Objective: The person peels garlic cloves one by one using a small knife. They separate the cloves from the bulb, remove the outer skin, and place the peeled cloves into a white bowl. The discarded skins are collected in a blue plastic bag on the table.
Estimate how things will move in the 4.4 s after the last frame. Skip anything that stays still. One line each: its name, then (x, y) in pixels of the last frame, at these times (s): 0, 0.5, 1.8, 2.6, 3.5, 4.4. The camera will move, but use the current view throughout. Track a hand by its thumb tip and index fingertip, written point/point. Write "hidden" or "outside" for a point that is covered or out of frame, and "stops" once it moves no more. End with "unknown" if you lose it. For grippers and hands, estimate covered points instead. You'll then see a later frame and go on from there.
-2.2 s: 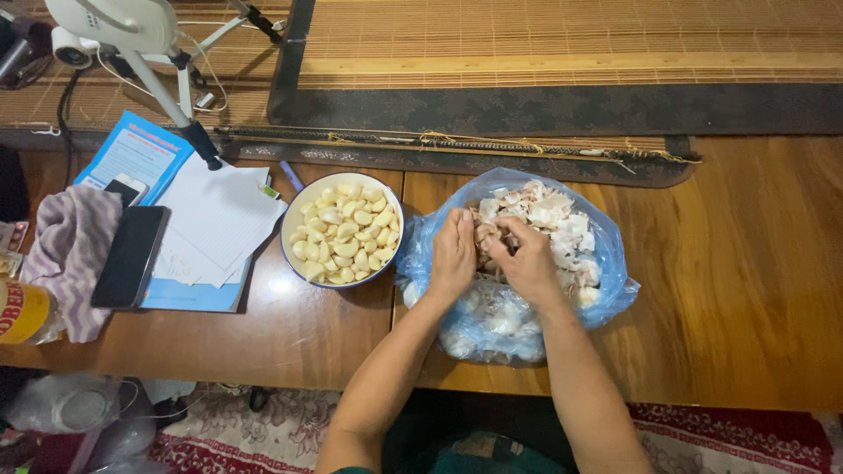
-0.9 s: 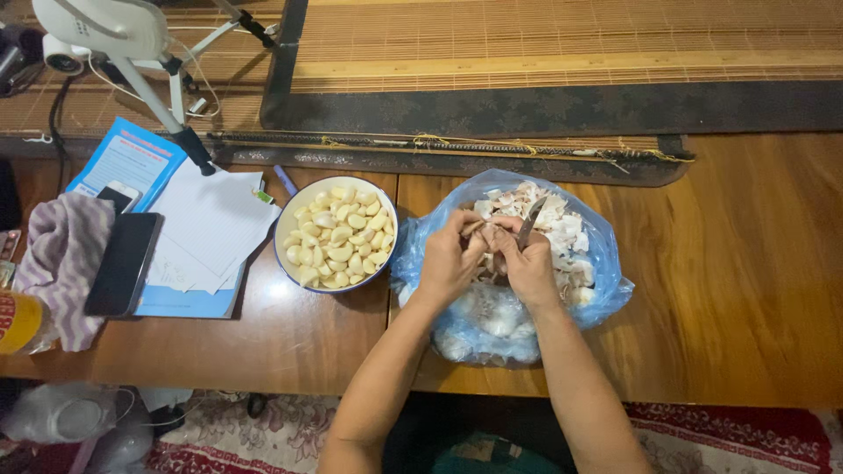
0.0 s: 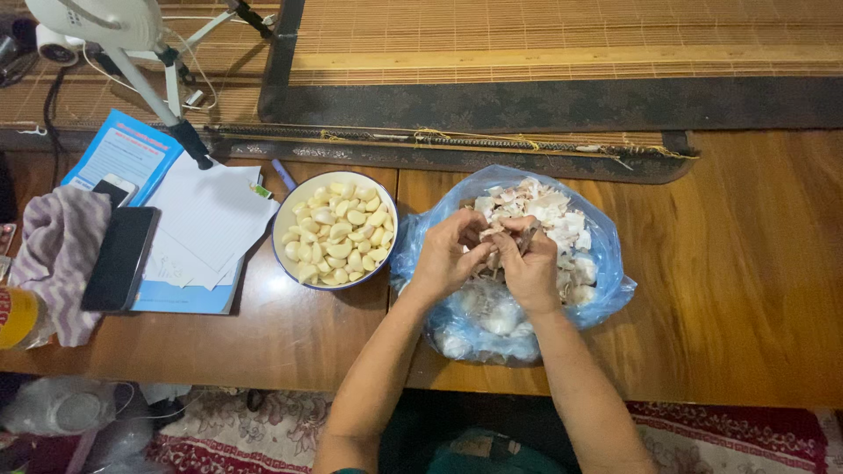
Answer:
small knife: (526, 240) (532, 232) (534, 219) (522, 227) (528, 218) (499, 229)
plump garlic clove: (491, 233) (489, 236) (479, 226) (481, 231) (475, 233) (460, 215)
left hand: (490, 246)/(483, 224) (489, 251)/(481, 233) (475, 229)/(474, 220) (484, 236)/(479, 227) (469, 223)/(471, 226) (453, 207)/(462, 211)
right hand: (495, 235)/(497, 227) (496, 236)/(500, 232) (501, 231)/(494, 219) (496, 241)/(492, 226) (493, 239)/(492, 231) (480, 255)/(483, 237)

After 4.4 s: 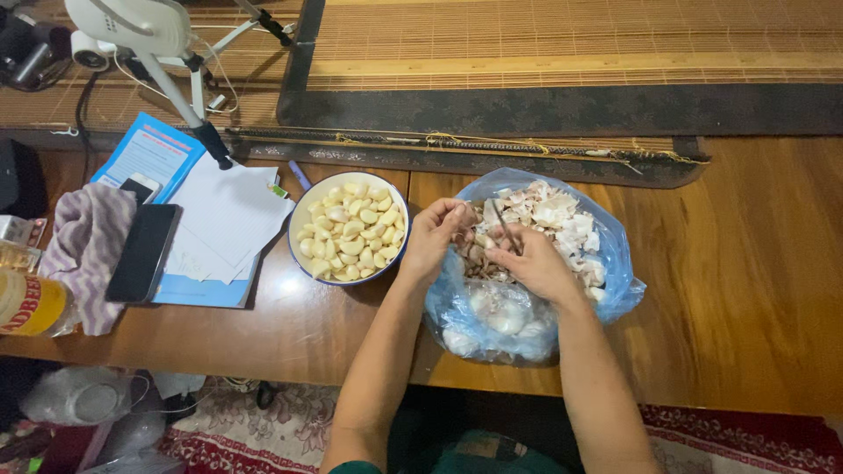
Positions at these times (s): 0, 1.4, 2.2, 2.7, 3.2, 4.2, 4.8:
small knife: (506, 229) (502, 218) (511, 218) (502, 217) (510, 208) (503, 222) (502, 232)
plump garlic clove: (468, 215) (490, 215) (493, 212) (493, 219) (488, 214) stops
left hand: (461, 206)/(470, 211) (484, 207)/(490, 200) (489, 213)/(497, 202) (493, 228)/(490, 203) (480, 222)/(489, 204) (482, 218)/(484, 207) (490, 226)/(488, 204)
right hand: (487, 254)/(491, 237) (508, 254)/(507, 209) (520, 241)/(507, 213) (513, 243)/(503, 214) (522, 239)/(508, 210) (507, 246)/(501, 212) (511, 250)/(499, 224)

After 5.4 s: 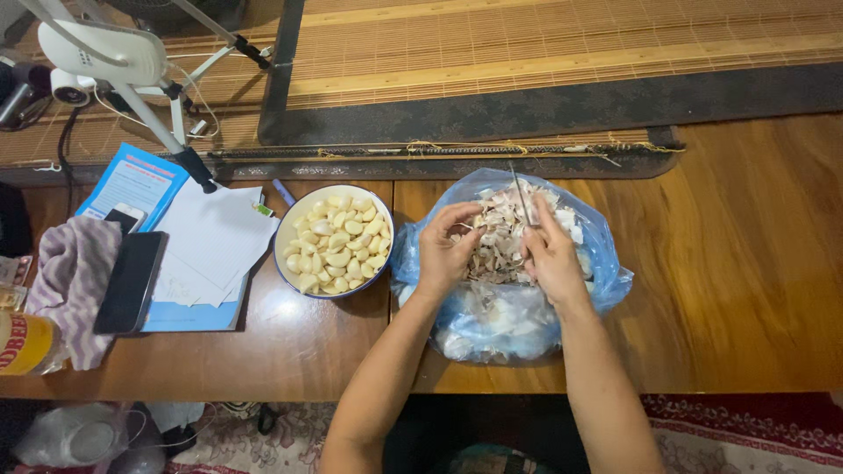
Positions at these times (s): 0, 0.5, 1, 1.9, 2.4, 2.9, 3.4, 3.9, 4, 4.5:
small knife: (524, 207) (485, 233) (487, 233) (485, 228) (513, 214) (521, 220) (505, 225) (498, 256) (491, 253) (531, 226)
plump garlic clove: (477, 222) (481, 223) (480, 226) (478, 227) (473, 215) (474, 218) (481, 221) (368, 213) hidden hidden
left hand: (480, 230)/(478, 210) (478, 234)/(474, 214) (480, 233)/(476, 219) (481, 235)/(474, 221) (471, 224)/(474, 207) (472, 225)/(473, 208) (475, 227)/(477, 211) (373, 215)/(370, 200) (360, 216)/(359, 204) (482, 307)/(481, 293)
right hand: (525, 234)/(537, 196) (494, 258)/(489, 214) (496, 255)/(490, 213) (497, 255)/(490, 217) (519, 240)/(518, 209) (516, 243)/(521, 206) (511, 245)/(501, 214) (502, 256)/(484, 245) (495, 258)/(478, 250) (530, 233)/(515, 237)

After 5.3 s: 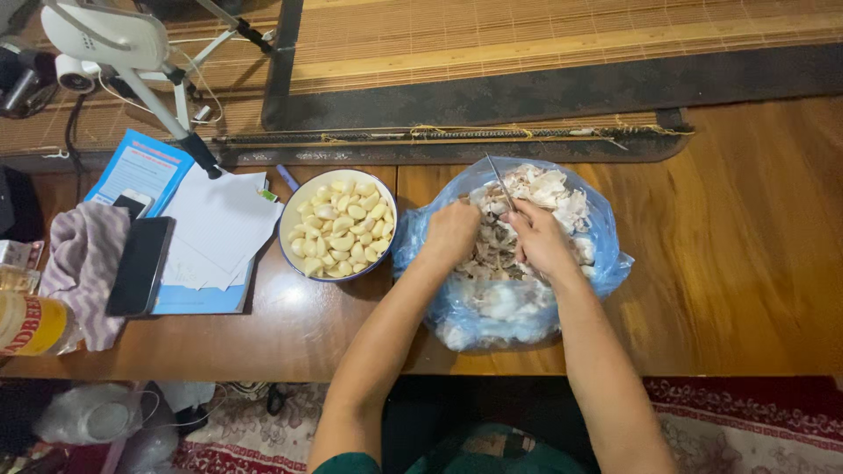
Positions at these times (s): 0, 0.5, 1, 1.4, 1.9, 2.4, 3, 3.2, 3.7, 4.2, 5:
small knife: (506, 194) (492, 213) (487, 216) (469, 217) (471, 216) (499, 207) (480, 211) (479, 212) (493, 214) (484, 217) (537, 179)
left hand: (466, 226)/(467, 223) (486, 223)/(479, 208) (484, 221)/(479, 210) (468, 220)/(467, 200) (472, 218)/(466, 206) (478, 215)/(476, 202) (474, 215)/(470, 207) (473, 216)/(469, 205) (475, 215)/(478, 202) (468, 205)/(470, 198) (460, 202)/(474, 195)
right hand: (512, 216)/(504, 201) (501, 231)/(493, 205) (499, 226)/(481, 203) (484, 243)/(478, 199) (484, 237)/(479, 202) (501, 224)/(495, 195) (488, 236)/(484, 194) (491, 233)/(486, 196) (499, 233)/(489, 205) (495, 234)/(483, 210) (534, 206)/(526, 199)

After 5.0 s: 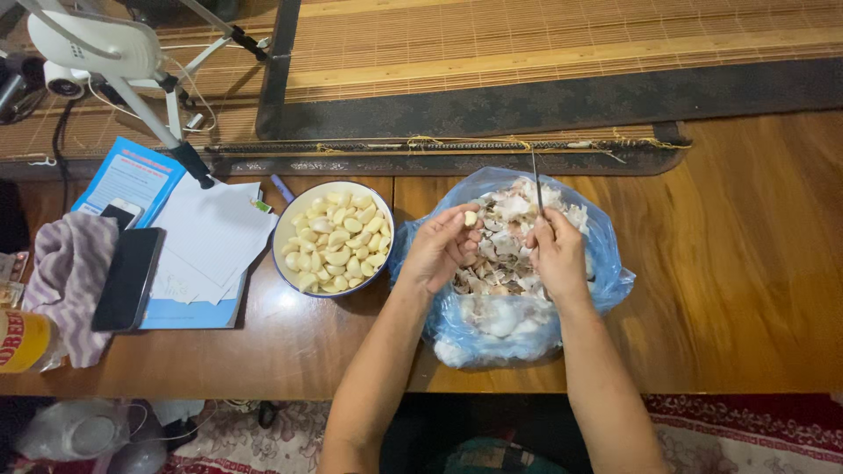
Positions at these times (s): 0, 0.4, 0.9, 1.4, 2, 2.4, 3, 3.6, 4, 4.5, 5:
small knife: (539, 192) (519, 202) (498, 232) (516, 208) (510, 208) (509, 222) (481, 226) (483, 216) (497, 221) (493, 222) (526, 193)
slender garlic clove: hidden hidden hidden hidden hidden (475, 219) (473, 223) (473, 219) (475, 212) (480, 217) (461, 209)
left hand: (461, 216)/(475, 208) (478, 228)/(472, 209) (399, 214)/(397, 200) (480, 257)/(485, 247) (491, 249)/(496, 235) (471, 221)/(475, 210) (465, 221)/(466, 215) (471, 221)/(471, 215) (473, 217)/(464, 204) (483, 229)/(477, 211) (454, 212)/(460, 199)
right hand: (536, 219)/(528, 212) (523, 228)/(525, 198) (504, 247)/(496, 224) (522, 232)/(522, 210) (517, 233)/(511, 212) (516, 230)/(494, 215) (494, 252)/(485, 216) (496, 246)/(489, 215) (503, 240)/(494, 212) (503, 242)/(491, 213) (530, 226)/(527, 195)

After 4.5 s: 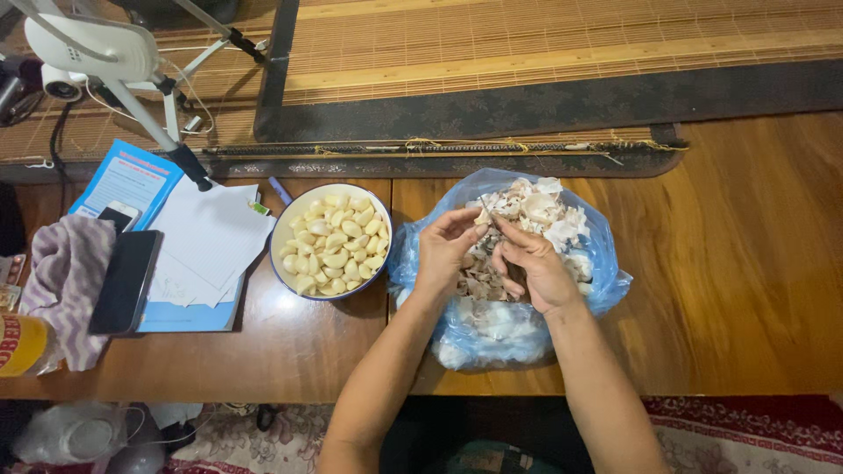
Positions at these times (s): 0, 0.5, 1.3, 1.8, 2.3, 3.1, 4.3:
small knife: (494, 224) (527, 195) (503, 212) (482, 228) (481, 228) (510, 219) (492, 220)
slender garlic clove: (481, 219) (462, 211) (478, 221) (473, 228) (473, 229) (473, 217) (470, 219)
left hand: (483, 230)/(478, 212) (455, 214)/(461, 200) (480, 228)/(477, 214) (473, 230)/(472, 220) (475, 234)/(472, 223) (474, 226)/(469, 211) (468, 225)/(470, 208)
right hand: (504, 243)/(492, 215) (531, 228)/(528, 196) (507, 239)/(507, 204) (492, 251)/(486, 211) (493, 253)/(487, 218) (516, 235)/(506, 208) (499, 245)/(493, 211)

